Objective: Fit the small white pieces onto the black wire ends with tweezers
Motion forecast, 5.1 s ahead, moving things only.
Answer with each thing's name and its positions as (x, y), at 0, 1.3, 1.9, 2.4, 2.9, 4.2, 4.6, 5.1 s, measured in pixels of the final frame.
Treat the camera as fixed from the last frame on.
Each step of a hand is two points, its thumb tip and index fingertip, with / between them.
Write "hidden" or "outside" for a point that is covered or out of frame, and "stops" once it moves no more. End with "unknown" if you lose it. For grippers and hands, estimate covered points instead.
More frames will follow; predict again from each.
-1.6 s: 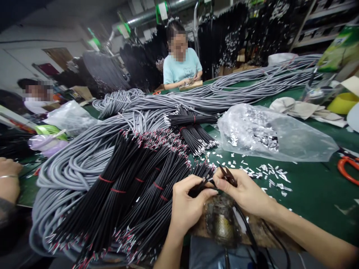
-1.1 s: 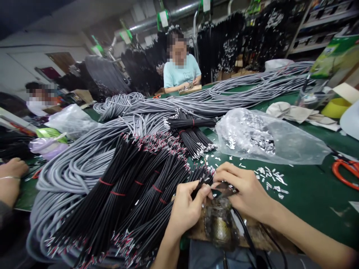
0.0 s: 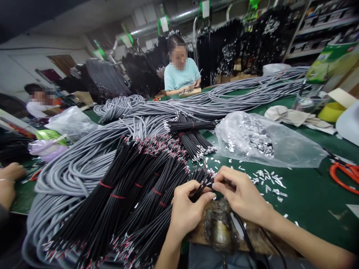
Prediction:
black tweezers: (228, 184) (233, 186) (236, 186) (236, 192) (229, 190) (231, 191) (240, 176) (226, 187)
left hand: (212, 192)/(210, 196) (205, 182)/(211, 190) (212, 189)/(211, 190) (210, 184)/(209, 190) (206, 186)/(204, 188) (216, 193)/(208, 197) (196, 178)/(201, 175) (204, 185)/(198, 192)
right hand: (214, 183)/(218, 191) (216, 183)/(210, 178) (219, 184)/(212, 181) (219, 186)/(209, 181) (215, 187)/(205, 177) (220, 190)/(209, 180) (229, 173)/(221, 165) (213, 188)/(206, 172)

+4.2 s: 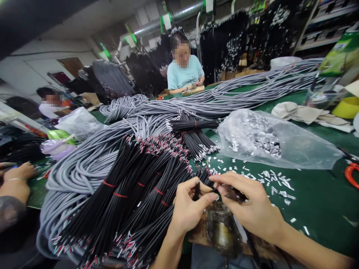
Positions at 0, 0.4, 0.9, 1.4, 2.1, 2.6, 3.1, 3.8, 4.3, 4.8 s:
black tweezers: (234, 193) (243, 177) (228, 188) (231, 196) (235, 192) (233, 187) (224, 198) (232, 193) (230, 196) (252, 180)
loose bunch of black wires: (168, 221) (166, 221) (165, 219) (165, 221) (168, 219) (168, 219) (164, 221) (166, 219) (167, 219) (172, 215)
left hand: (218, 194)/(209, 198) (197, 178)/(203, 175) (206, 186)/(199, 192) (211, 189)/(204, 195) (216, 194)/(214, 193) (215, 194)/(218, 206) (202, 186)/(201, 186) (206, 192)/(210, 195) (214, 196)/(210, 202) (200, 203)/(193, 186)
right hand: (222, 191)/(211, 181) (232, 174)/(224, 165) (215, 189)/(208, 173) (216, 189)/(206, 182) (219, 190)/(210, 186) (219, 183)/(213, 185) (216, 193)/(208, 178) (216, 189)/(207, 182) (220, 194)/(210, 186) (238, 177)/(233, 173)

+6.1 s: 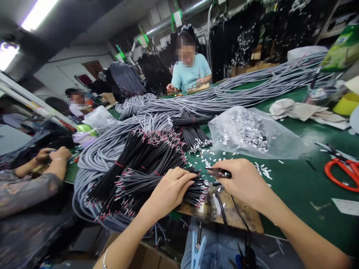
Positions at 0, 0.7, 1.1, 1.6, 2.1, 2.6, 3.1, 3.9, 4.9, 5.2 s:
black tweezers: (220, 173) (220, 175) (220, 177) (219, 178) (218, 180) (216, 182) (215, 182) (209, 187) (201, 170) (211, 165)
loose bunch of black wires: (160, 189) (160, 192) (161, 196) (159, 201) (156, 206) (156, 205) (157, 205) (158, 204) (153, 190) (158, 192)
left hand: (188, 179)/(194, 174) (195, 190)/(195, 185) (184, 184)/(185, 189) (185, 196)/(184, 193) (178, 201)/(179, 202) (184, 204)/(181, 206) (180, 204)/(181, 205) (174, 209)/(181, 202) (178, 158)/(179, 162) (193, 163)/(193, 166)
right hand: (220, 173)/(212, 174) (223, 173)/(213, 175) (222, 174)/(212, 174) (223, 176)/(214, 176) (220, 181)/(212, 177) (219, 182)/(212, 180) (218, 180)/(213, 181) (216, 184)/(208, 185) (193, 171)/(188, 167) (195, 165)/(195, 172)

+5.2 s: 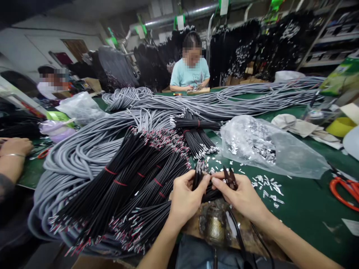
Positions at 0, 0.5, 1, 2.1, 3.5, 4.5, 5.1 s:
black tweezers: (231, 179) (238, 185) (237, 184) (238, 187) (234, 187) (234, 190) (236, 187)
left hand: (210, 176)/(208, 178) (221, 187)/(214, 187) (219, 186)/(213, 190) (214, 184)/(210, 198) (209, 177)/(209, 180) (209, 179)/(208, 182) (216, 185)/(211, 187)
right hand: (213, 178)/(209, 185) (222, 180)/(218, 184) (221, 180)/(218, 183) (220, 185)/(215, 187) (221, 184)/(214, 172) (220, 184)/(212, 179) (221, 183)/(217, 184)

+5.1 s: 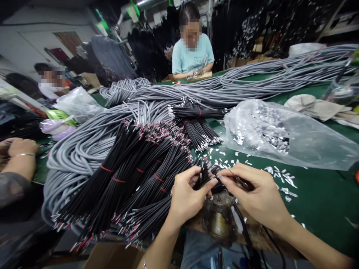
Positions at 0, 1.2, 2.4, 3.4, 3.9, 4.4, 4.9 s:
black tweezers: (241, 182) (243, 171) (236, 188) (234, 187) (237, 182) stops
left hand: (218, 181)/(213, 182) (224, 189)/(220, 190) (215, 187)/(212, 191) (211, 179)/(198, 187) (213, 182)/(209, 190) (215, 182)/(209, 183) (215, 182)/(207, 184)
right hand: (224, 178)/(219, 180) (228, 172)/(225, 177) (221, 182)/(219, 188) (219, 180)/(209, 174) (219, 179)/(215, 172) (221, 181)/(213, 180) (221, 182)/(213, 180)

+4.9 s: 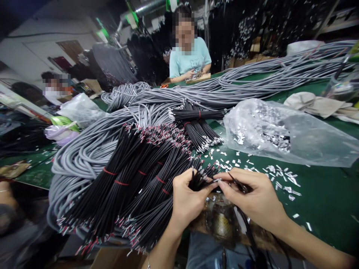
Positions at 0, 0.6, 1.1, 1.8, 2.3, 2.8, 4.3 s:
black tweezers: (238, 184) (237, 181) (236, 178) (232, 181) (252, 173) (240, 181) (242, 184)
left hand: (217, 183)/(209, 185) (214, 180)/(205, 186) (216, 186)/(213, 187) (209, 175)/(209, 176) (211, 176)/(210, 177) (214, 179)/(213, 181) (222, 189)/(217, 183)
right hand: (223, 182)/(215, 181) (222, 181)/(216, 183) (224, 179)/(218, 181) (222, 182)/(214, 172) (232, 164)/(224, 157) (225, 175)/(218, 166) (226, 180)/(219, 186)

